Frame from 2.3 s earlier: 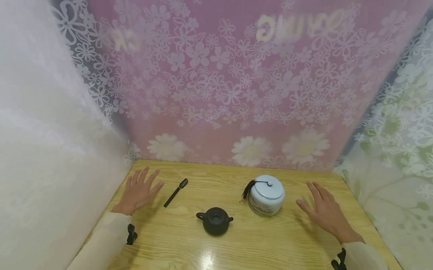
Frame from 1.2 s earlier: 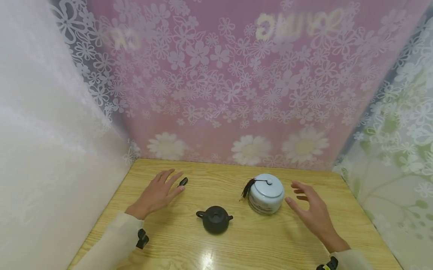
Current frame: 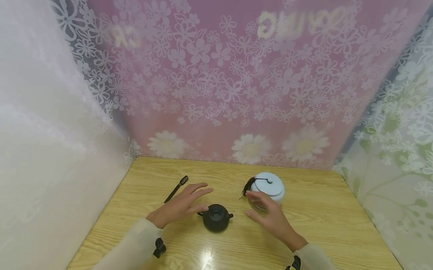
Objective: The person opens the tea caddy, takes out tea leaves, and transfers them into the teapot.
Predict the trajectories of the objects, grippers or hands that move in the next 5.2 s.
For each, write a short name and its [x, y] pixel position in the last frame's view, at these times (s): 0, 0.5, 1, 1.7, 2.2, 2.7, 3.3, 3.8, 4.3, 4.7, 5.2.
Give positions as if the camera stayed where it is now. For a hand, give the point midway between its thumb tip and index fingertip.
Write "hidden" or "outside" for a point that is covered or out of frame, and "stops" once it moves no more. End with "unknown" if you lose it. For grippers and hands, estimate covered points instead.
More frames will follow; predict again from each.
small black teapot lid: [216, 214] [216, 214] [216, 214] [216, 214] [216, 213] [210, 204] [194, 198] [190, 202] stops
left hand: [214, 198] [221, 206] [224, 209] [224, 210] [223, 211] [217, 203] [201, 197] [197, 200] [197, 201] [202, 194] [220, 184]
right hand: [251, 201] [236, 206] [230, 209] [226, 213] [226, 213] [226, 213] [226, 214] [226, 213] [226, 213] [231, 205] [249, 186]

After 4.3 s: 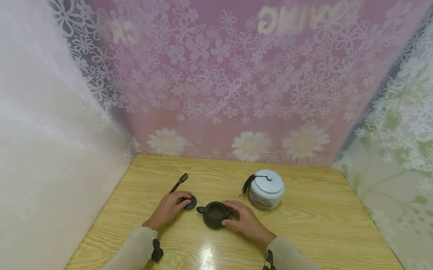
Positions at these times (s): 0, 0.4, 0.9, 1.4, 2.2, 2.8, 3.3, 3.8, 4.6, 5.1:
left hand: [197, 199] [202, 191] [220, 182] [240, 175] [269, 173] [275, 175] [276, 177] stops
right hand: [226, 211] [231, 202] [249, 184] [270, 173] [274, 176] [275, 180] stops

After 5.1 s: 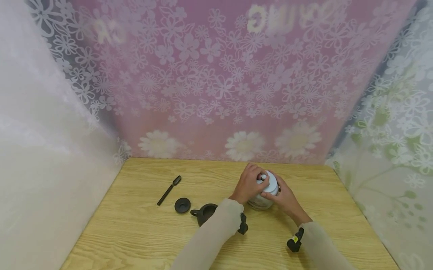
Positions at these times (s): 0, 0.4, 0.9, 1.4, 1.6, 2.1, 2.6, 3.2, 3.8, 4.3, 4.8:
white ceramic caddy lid with dark tassel: [266, 181] [266, 181] [266, 180] [265, 180] [265, 180] [268, 180] [270, 202] [270, 219] [268, 241] stops
left hand: [271, 177] [271, 177] [272, 177] [272, 178] [272, 177] [275, 177] [276, 199] [277, 217] [276, 239] [273, 238] [254, 207]

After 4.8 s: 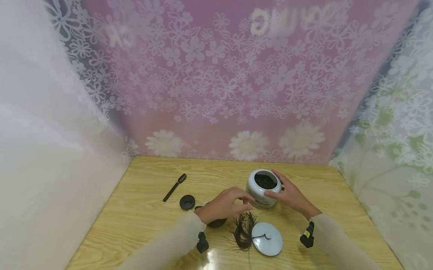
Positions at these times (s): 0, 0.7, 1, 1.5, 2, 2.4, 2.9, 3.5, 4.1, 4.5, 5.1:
dark long-handled tea scoop: [175, 187] [175, 187] [175, 187] [175, 187] [176, 187] [178, 187] [177, 185] [181, 179] [200, 170] [218, 165] [244, 167]
left hand: [257, 204] [206, 182] [189, 182] [176, 192] [174, 194] [172, 192] [170, 184] [175, 179] [194, 168] [211, 163] [237, 162]

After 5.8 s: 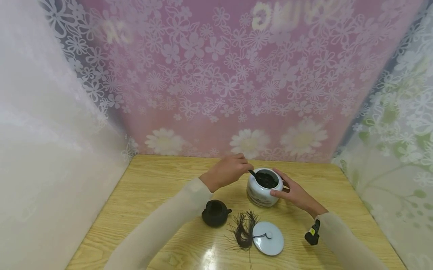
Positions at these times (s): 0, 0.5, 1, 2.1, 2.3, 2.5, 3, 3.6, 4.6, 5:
dark long-handled tea scoop: [254, 174] [258, 178] [254, 176] [245, 172] [235, 170] [223, 171] [202, 181] [200, 195] [201, 188] [214, 179]
left hand: [254, 169] [263, 179] [259, 177] [237, 168] [227, 167] [215, 167] [193, 177] [192, 188] [193, 182] [206, 174]

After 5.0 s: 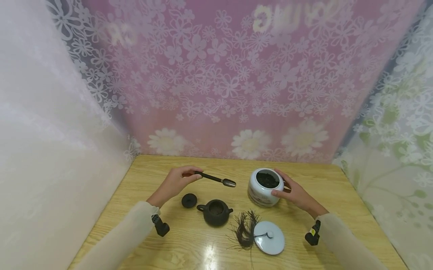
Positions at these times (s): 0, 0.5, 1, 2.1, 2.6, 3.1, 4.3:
dark long-handled tea scoop: [216, 178] [238, 169] [250, 167] [258, 173] [256, 176] [255, 175] [250, 171]
left hand: [207, 173] [230, 164] [245, 161] [257, 170] [261, 176] [261, 177] [241, 167]

